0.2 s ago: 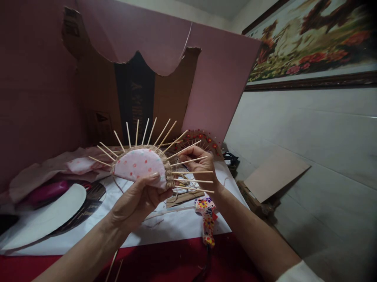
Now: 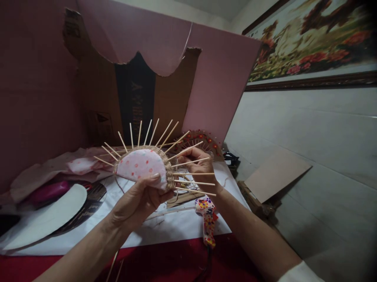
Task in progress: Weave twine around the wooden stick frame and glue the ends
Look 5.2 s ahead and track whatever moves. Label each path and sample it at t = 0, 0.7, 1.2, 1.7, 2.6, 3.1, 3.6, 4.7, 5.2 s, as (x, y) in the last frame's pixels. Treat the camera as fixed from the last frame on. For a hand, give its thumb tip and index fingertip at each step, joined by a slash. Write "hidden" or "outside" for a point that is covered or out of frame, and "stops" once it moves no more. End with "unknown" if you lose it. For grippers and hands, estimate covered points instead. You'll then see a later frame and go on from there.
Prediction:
jute twine: (175, 169) (176, 170) (175, 170) (174, 170) (177, 168) (178, 170) (177, 170) (173, 165) (167, 166)
left hand: (161, 179)/(163, 175) (166, 181)/(167, 176) (164, 177)/(167, 173) (164, 176)/(168, 172) (168, 181)/(166, 176) (169, 181)/(172, 181) (167, 179)/(169, 177) (157, 174)/(155, 171) (155, 173)/(157, 168)
right hand: (177, 157)/(179, 159) (175, 159)/(177, 161) (175, 158)/(177, 160) (174, 159)/(176, 161) (176, 161)/(178, 164) (175, 162)/(178, 164) (174, 161)/(176, 162) (178, 156)/(180, 158) (174, 176)/(167, 157)

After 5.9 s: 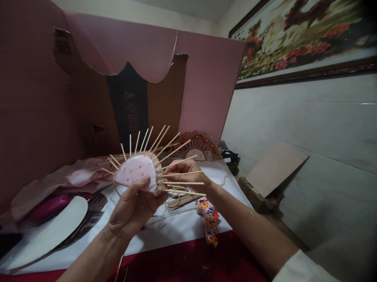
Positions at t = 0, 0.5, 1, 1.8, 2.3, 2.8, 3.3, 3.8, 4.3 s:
wooden stick frame with pink dotted center: (138, 169) (136, 165) (150, 165) (130, 146) (128, 155) (130, 169) (135, 170) (130, 159) (150, 145)
jute twine: (163, 172) (162, 174) (159, 174) (131, 148) (127, 137) (125, 148) (130, 151) (130, 142) (150, 132)
left hand: (152, 178)/(153, 172) (151, 180)/(151, 175) (152, 170)/(155, 163) (137, 163)/(137, 143) (122, 142)/(128, 137) (115, 143)/(125, 150) (126, 148)/(131, 150) (128, 145)/(130, 138) (147, 132)/(149, 127)
right hand: (166, 179)/(164, 176) (167, 179)/(164, 178) (163, 182)/(160, 183) (134, 151)/(133, 153) (127, 137)/(134, 144) (127, 148)/(131, 155) (133, 150)/(134, 156) (135, 149)/(132, 144) (152, 137)/(151, 136)

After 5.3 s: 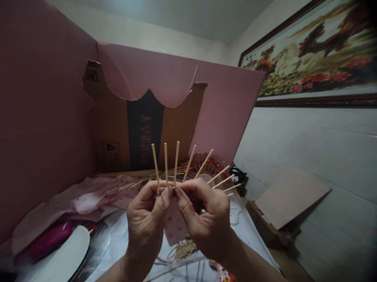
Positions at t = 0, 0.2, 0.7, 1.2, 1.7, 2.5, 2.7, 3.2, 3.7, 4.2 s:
jute twine: (173, 189) (173, 186) (172, 184) (174, 182) (172, 181) (174, 184) (174, 185) (173, 185) (172, 186) (168, 188)
left hand: (171, 188)/(171, 186) (166, 185)/(171, 186) (162, 183)/(167, 183) (178, 192)/(175, 181) (170, 183)/(168, 174) (174, 187)/(171, 182) (171, 184)/(170, 183) (174, 189)/(171, 182) (170, 185)/(170, 182) (168, 187)/(166, 184)
right hand: (176, 197)/(175, 194) (177, 191)/(177, 192) (176, 186)/(174, 189) (179, 184)/(178, 186) (176, 191)/(173, 192) (178, 189)/(176, 193) (176, 193)/(172, 194) (176, 192)/(173, 194) (176, 194)/(173, 195) (173, 198)/(169, 194)

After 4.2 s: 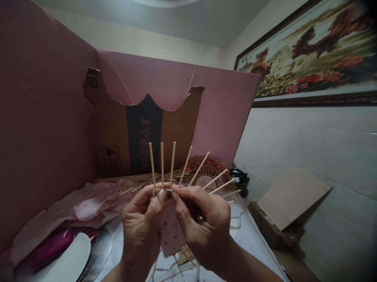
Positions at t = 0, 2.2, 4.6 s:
wooden stick frame with pink dotted center: (170, 214) (139, 184) hidden
jute twine: (170, 191) (147, 206) hidden
dark tweezers: hidden (195, 194) (172, 213)
left hand: (169, 190)/(167, 187) (120, 170)/(119, 163) unknown
right hand: (174, 201)/(170, 197) (194, 196)/(196, 193) (175, 206)/(168, 226)

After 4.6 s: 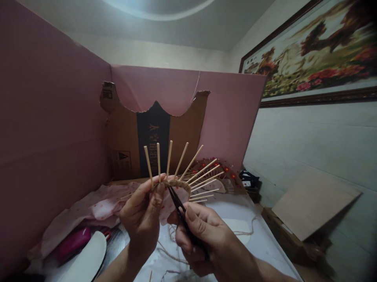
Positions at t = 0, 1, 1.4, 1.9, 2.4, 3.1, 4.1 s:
wooden stick frame with pink dotted center: hidden (176, 192) (177, 194) (178, 193) (179, 194) (177, 194) (176, 206)
jute twine: hidden (170, 250) (170, 251) (171, 251) (171, 251) (172, 251) (196, 192)
dark tweezers: (181, 211) (180, 208) (180, 207) (181, 208) (182, 208) (184, 209) (228, 220)
right hand: (184, 204)/(178, 223) (183, 202)/(182, 221) (183, 202)/(182, 221) (182, 204)/(185, 222) (185, 200)/(183, 221) (191, 206)/(182, 224) (240, 208)/(234, 203)

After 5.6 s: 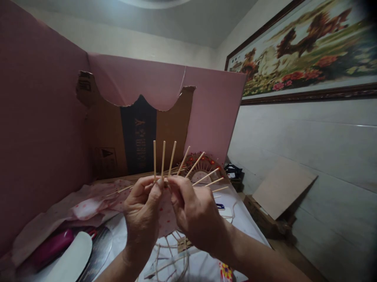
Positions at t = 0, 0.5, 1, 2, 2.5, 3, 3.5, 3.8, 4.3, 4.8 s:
wooden stick frame with pink dotted center: (167, 200) (172, 204) (169, 199) (161, 195) (157, 192) (165, 202) (159, 198) (161, 199) (169, 199) (168, 199)
jute twine: (167, 183) (173, 209) (182, 249) (174, 255) (171, 258) (167, 245) (160, 239) (163, 239) (172, 243) (170, 245)
floral hot glue gun: (226, 272) (226, 272) (226, 272) (224, 249) (243, 228) (212, 211) (194, 204) (196, 204) (215, 210) (208, 203)

